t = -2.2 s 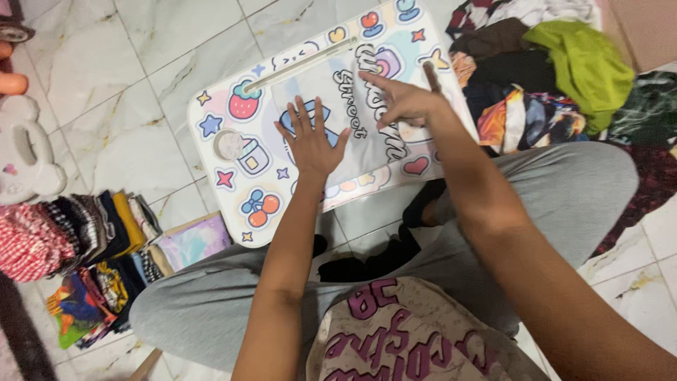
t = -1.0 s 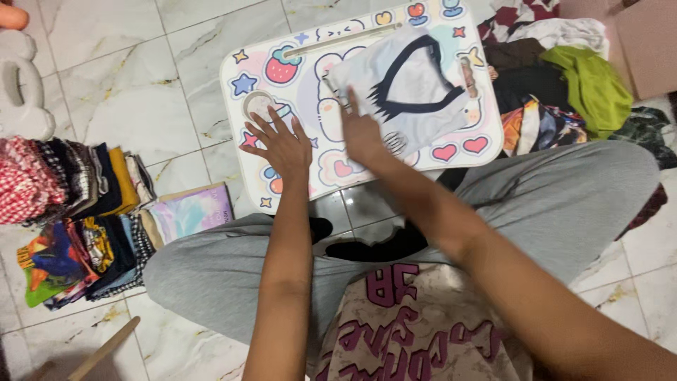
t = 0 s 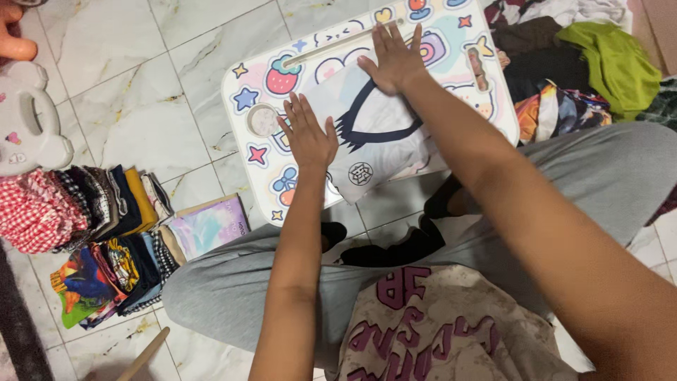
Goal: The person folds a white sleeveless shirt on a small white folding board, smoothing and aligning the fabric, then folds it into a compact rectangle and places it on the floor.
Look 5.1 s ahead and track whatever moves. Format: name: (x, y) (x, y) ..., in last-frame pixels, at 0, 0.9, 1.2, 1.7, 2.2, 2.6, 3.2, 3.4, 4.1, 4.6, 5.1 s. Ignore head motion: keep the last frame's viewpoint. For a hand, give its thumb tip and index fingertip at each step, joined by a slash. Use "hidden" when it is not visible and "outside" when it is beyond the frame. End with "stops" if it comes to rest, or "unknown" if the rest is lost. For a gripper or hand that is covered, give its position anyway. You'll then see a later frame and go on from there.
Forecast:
white sleeveless shirt with navy collar: (365, 127) (365, 114) (365, 114) (359, 113) (359, 123) (360, 123) (363, 124) (364, 122) (354, 124) (357, 117) (352, 118)
left hand: (330, 118)/(299, 96) (396, 162)/(340, 123) (398, 157)/(342, 123) (394, 154)/(342, 123) (397, 154)/(353, 119) (398, 155)/(355, 120) (385, 137)/(347, 109) (368, 132)/(334, 108) (338, 133)/(312, 110) (315, 150)/(308, 146) (317, 153)/(308, 161)
right hand: (360, 62)/(376, 29) (426, 140)/(437, 119) (419, 138)/(421, 104) (404, 108)/(420, 77) (371, 76)/(370, 66) (374, 72)/(370, 54) (372, 65)/(373, 50) (376, 66)/(375, 51) (379, 162)/(376, 122) (392, 101)/(397, 62) (387, 126)/(407, 87)

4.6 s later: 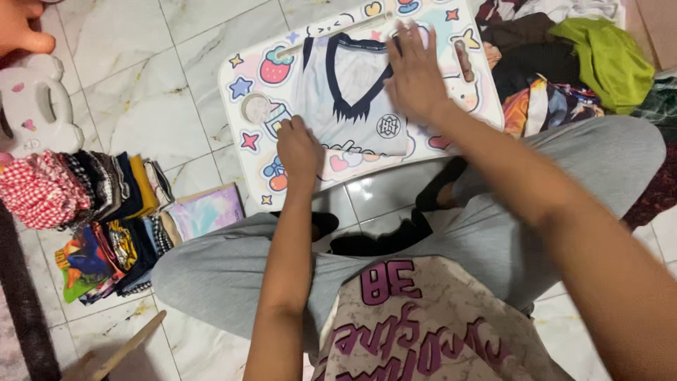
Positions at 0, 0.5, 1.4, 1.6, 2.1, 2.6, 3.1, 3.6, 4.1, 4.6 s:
white sleeveless shirt with navy collar: (351, 95) (348, 97) (359, 95) (360, 93) (363, 93) (362, 90) (356, 93) (115, 154) (164, 237) (184, 221)
left hand: (311, 127)/(304, 123) (313, 132)/(305, 140) (334, 136)/(312, 149) (334, 130)/(314, 135) (324, 118)/(311, 82) (317, 118)/(310, 91) (316, 133)/(298, 93) (76, 197)/(61, 192) (207, 269)/(172, 269) (231, 244)/(207, 250)
right hand: (385, 81)/(391, 41) (380, 105)/(401, 67) (402, 106)/(428, 78) (401, 105)/(426, 81) (403, 108)/(398, 52) (399, 96)/(386, 53) (400, 80)/(376, 31) (232, 89)/(226, 66) (189, 208)/(144, 207) (210, 183)/(177, 195)

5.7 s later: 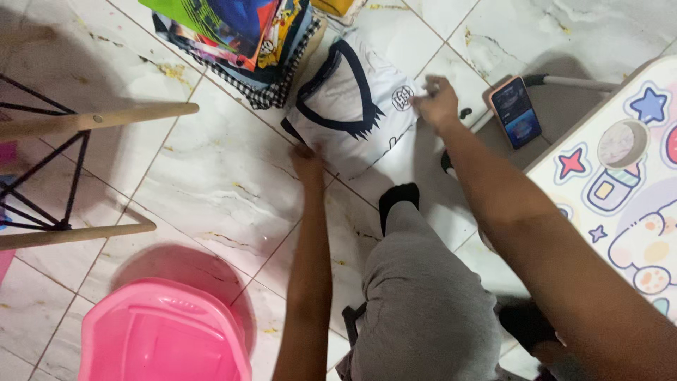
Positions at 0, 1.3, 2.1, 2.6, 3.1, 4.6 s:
white sleeveless shirt with navy collar: (354, 106) (360, 93) (360, 167) (360, 167) (360, 167) hidden
left hand: (324, 144)/(298, 143) (336, 95)/(312, 70) (468, 139)/(503, 87) (604, 269)/(648, 233) (617, 369)/(649, 359) outside
right hand: (412, 101)/(428, 80) (363, 140)/(389, 104) (504, 195)/(544, 159) (670, 370)/outside outside outside

